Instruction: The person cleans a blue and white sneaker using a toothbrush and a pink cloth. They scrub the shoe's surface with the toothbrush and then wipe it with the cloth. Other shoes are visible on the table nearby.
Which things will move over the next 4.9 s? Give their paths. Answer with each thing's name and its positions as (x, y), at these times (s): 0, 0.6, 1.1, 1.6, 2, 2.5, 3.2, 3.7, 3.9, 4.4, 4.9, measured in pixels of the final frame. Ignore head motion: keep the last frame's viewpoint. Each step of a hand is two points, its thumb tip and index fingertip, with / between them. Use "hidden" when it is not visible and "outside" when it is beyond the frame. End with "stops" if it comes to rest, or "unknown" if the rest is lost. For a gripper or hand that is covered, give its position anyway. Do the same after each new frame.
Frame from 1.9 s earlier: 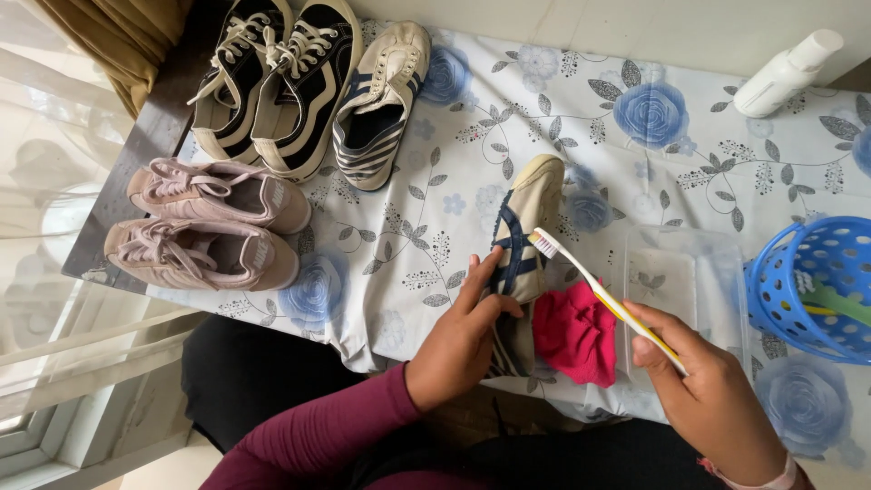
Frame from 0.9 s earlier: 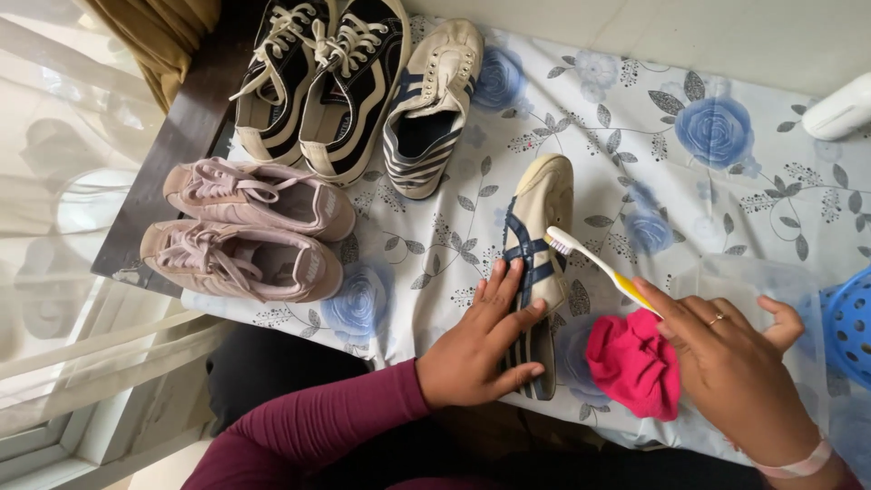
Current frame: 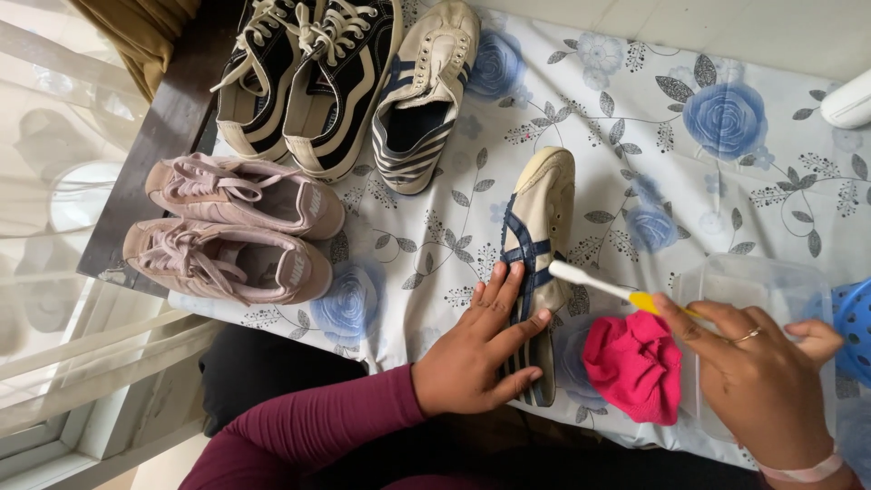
white and yellow toothbrush: (629, 295) (634, 294) (621, 305) (615, 315) (628, 312) (624, 301) (629, 297) (631, 296) (633, 287) (638, 282) (634, 291)
white sneaker with blue stripes: (535, 269) (541, 271) (539, 270) (542, 269) (544, 269) (547, 272) (551, 279) stops
left hand: (537, 371)/(547, 312) (544, 373)/(555, 316) (542, 370)/(553, 314) (543, 369)/(552, 313) (544, 370)/(553, 312) (550, 373)/(560, 316) (557, 381)/(567, 321) stops
right hand: (715, 333)/(657, 304) (722, 337)/(664, 307) (716, 342)/(648, 309) (709, 358)/(643, 322) (728, 362)/(658, 319) (714, 348)/(649, 306) (722, 345)/(655, 301) (720, 350)/(658, 303) (714, 348)/(657, 292) (717, 346)/(662, 290) (718, 353)/(661, 299)

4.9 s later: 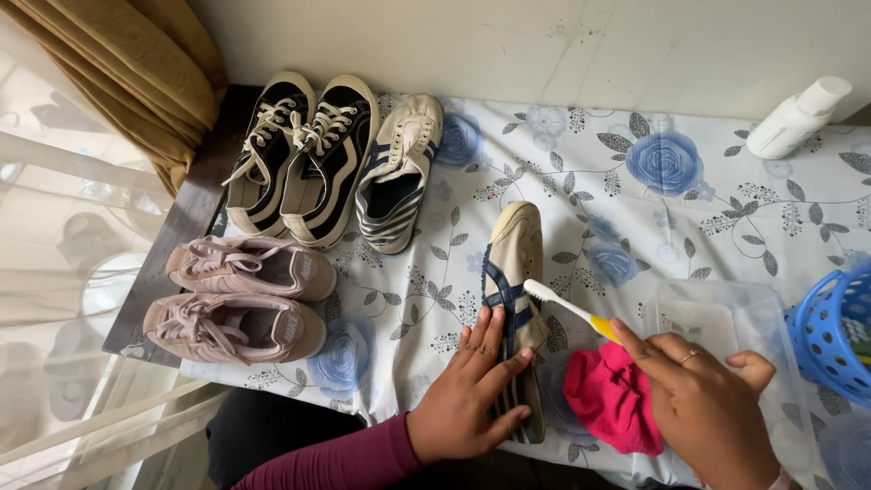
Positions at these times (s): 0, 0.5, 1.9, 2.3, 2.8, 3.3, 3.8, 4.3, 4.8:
white and yellow toothbrush: (592, 320) (581, 322) (572, 332) (577, 325) (578, 331) (580, 340) (583, 338) (585, 343) (585, 345)
right hand: (678, 371)/(614, 324) (652, 370)/(603, 327) (653, 387)/(583, 340) (662, 385)/(590, 333) (662, 391)/(590, 340) (656, 397)/(591, 344) (659, 397)/(594, 346) (659, 401)/(599, 350) (653, 405)/(598, 351)

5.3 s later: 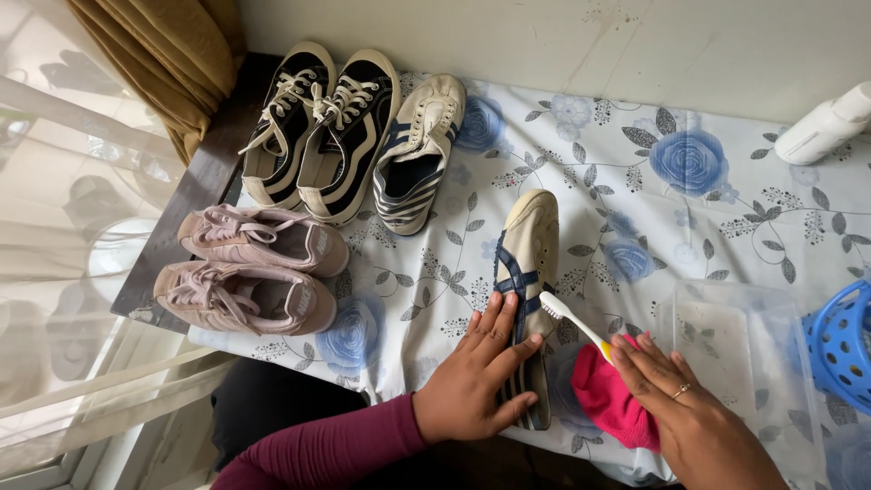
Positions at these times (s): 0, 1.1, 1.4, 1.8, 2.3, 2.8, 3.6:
white and yellow toothbrush: (600, 343) (592, 343) (596, 338) (595, 323) (593, 326) (589, 331) (597, 324)
right hand: (671, 403)/(613, 350) (676, 403)/(610, 349) (673, 402)/(609, 349) (668, 385)/(607, 336) (673, 398)/(605, 336) (666, 388)/(601, 342) (659, 389)/(610, 334)

